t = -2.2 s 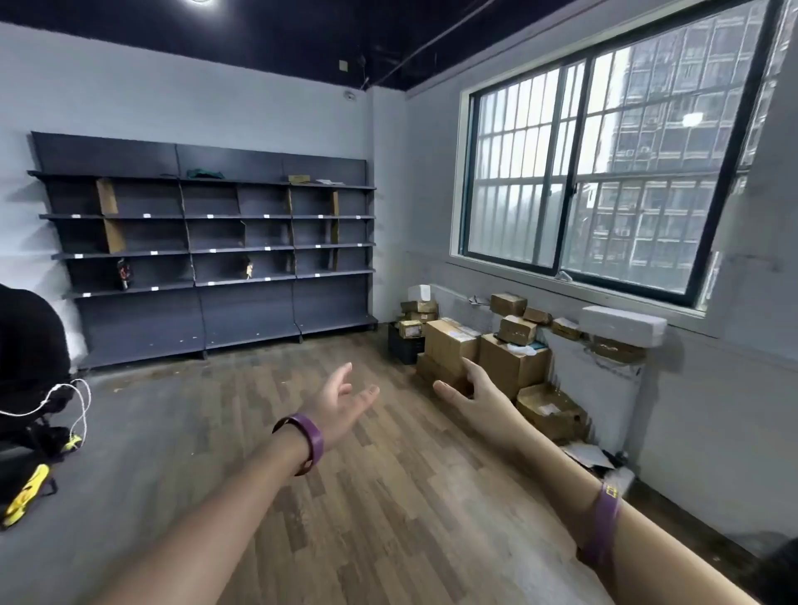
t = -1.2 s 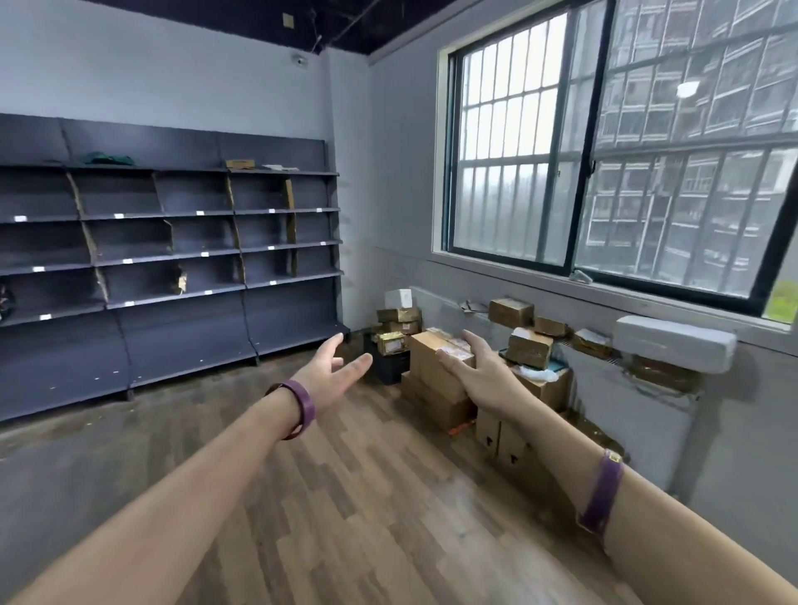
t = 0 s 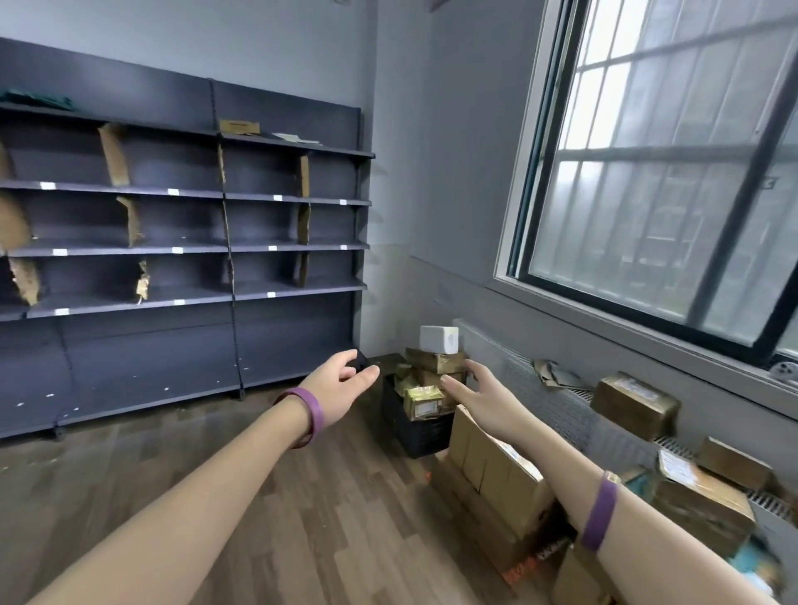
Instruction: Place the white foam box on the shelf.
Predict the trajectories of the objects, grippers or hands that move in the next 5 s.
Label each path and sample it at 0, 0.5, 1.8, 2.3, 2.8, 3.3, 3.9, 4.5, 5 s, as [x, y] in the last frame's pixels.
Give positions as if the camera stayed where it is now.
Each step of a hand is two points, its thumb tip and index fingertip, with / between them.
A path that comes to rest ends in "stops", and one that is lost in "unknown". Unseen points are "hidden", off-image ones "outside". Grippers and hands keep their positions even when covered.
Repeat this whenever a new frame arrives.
white foam box: [439, 339] [439, 339] [439, 339] [439, 339] [439, 339] [438, 336] [426, 270] [356, 208] [344, 189]
left hand: [375, 362]/[357, 346] [384, 297]/[374, 290] [393, 253]/[391, 255] [415, 261]/[414, 263] [430, 296]/[428, 300] [432, 324]/[431, 326] [417, 269]/[413, 262] [348, 212]/[339, 201] [336, 192]/[327, 183]
right hand: [443, 371]/[465, 354] [416, 300]/[433, 294] [410, 259]/[422, 260] [429, 268]/[440, 271] [442, 299]/[452, 306] [442, 325]/[453, 326] [431, 271]/[441, 263] [366, 216]/[371, 203] [355, 196]/[358, 183]

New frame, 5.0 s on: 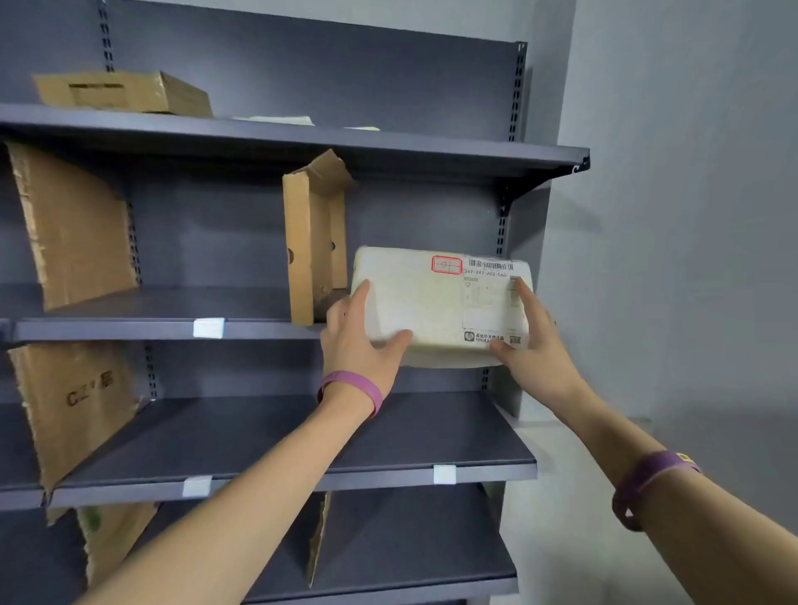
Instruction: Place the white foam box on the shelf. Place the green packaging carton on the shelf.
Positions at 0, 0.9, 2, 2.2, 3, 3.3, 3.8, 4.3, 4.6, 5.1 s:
white foam box: [441, 306] [442, 268] [436, 271] stops
left hand: [402, 324]/[365, 279] [418, 274]/[398, 227] [414, 338]/[412, 297] [440, 351]/[442, 310] outside outside outside outside outside outside
right hand: [494, 340]/[515, 277] [489, 264]/[505, 226] [462, 347]/[458, 309] [471, 356]/[468, 320] outside outside outside outside outside outside

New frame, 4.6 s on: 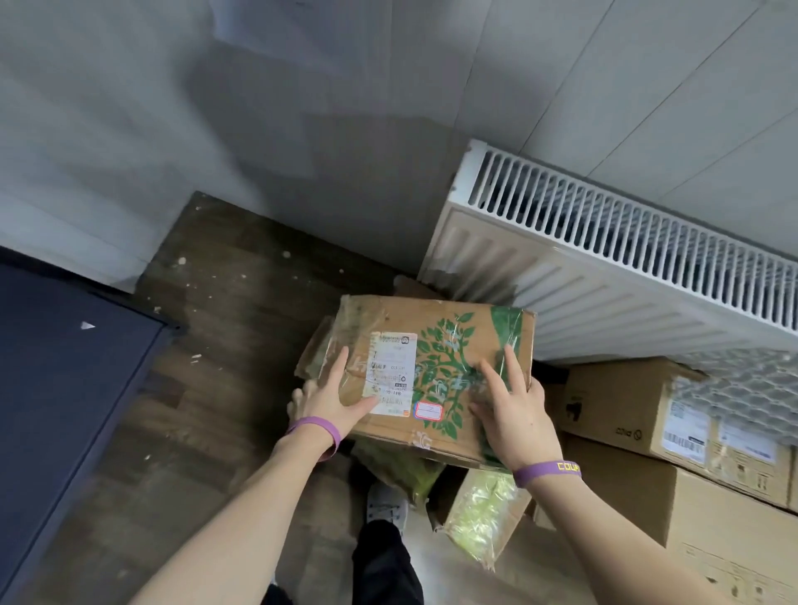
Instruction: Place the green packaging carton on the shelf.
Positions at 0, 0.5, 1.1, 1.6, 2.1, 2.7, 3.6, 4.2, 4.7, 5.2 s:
carton with green leaf print: [428, 378] [120, 334] hidden hidden hidden hidden hidden hidden hidden hidden
left hand: [376, 395]/[341, 345] [0, 421]/outside unknown
right hand: [476, 399]/[484, 358] [269, 353]/[240, 299] unknown

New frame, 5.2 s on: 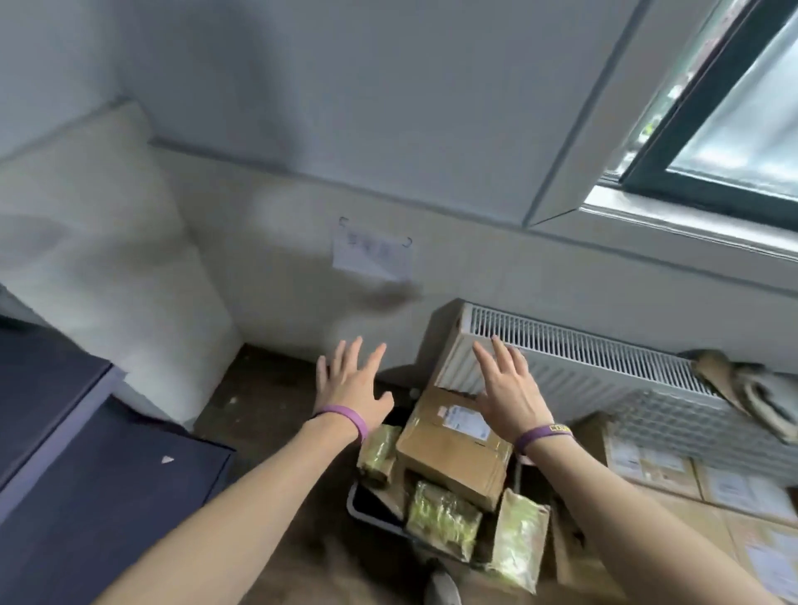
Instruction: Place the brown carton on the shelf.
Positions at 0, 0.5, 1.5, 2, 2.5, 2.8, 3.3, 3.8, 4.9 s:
plain brown carton with white label: [456, 443] [456, 443] [460, 435] [431, 402] [241, 333] outside hidden hidden hidden
left hand: [389, 386]/[381, 339] [439, 397]/[430, 362] [417, 464]/[419, 425] [385, 453]/[381, 402] [210, 465]/[117, 411] outside unknown
right hand: [487, 388]/[478, 339] [530, 411]/[517, 376] [477, 493]/[479, 448] [471, 466]/[466, 404] [359, 404]/[318, 312] [209, 468]/[109, 324] unknown

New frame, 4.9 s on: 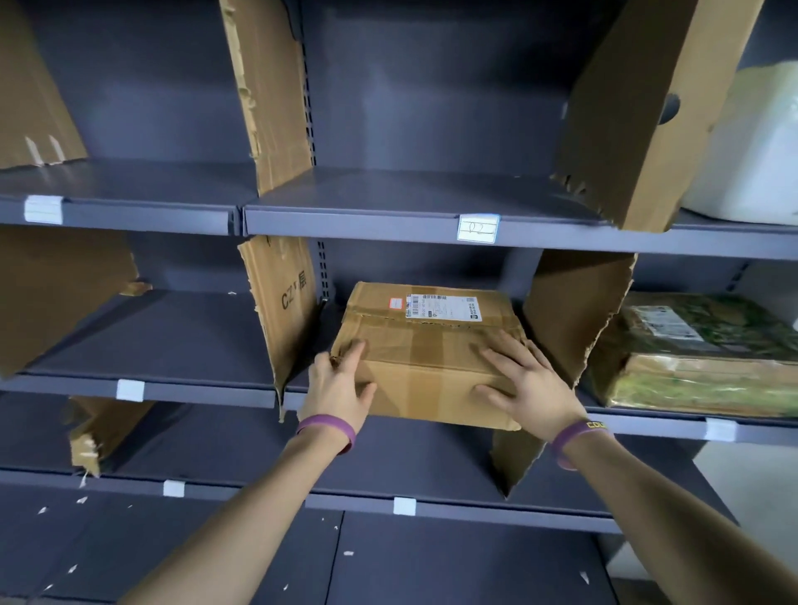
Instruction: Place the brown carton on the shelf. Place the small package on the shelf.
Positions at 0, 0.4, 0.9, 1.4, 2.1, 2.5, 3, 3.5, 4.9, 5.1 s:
left hand: [371, 381]/[360, 339] [378, 453]/[386, 392] [386, 439]/[394, 382] [392, 438]/[402, 385] outside outside unknown
right hand: [477, 389]/[480, 345] [496, 462]/[470, 411] [491, 470]/[462, 410] [479, 454]/[457, 402] outside unknown

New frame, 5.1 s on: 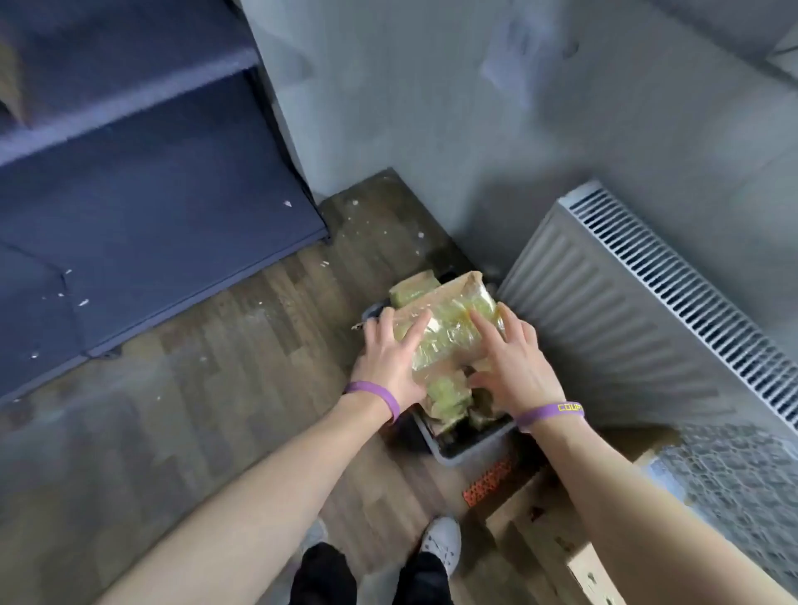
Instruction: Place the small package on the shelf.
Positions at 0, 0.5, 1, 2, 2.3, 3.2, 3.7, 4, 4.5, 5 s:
small package with yellow tape: [441, 326] [81, 54] outside outside outside outside outside outside outside outside
left hand: [423, 381]/[426, 310] [40, 186]/outside unknown
right hand: [467, 382]/[473, 307] [147, 121]/outside outside outside outside outside outside outside outside outside

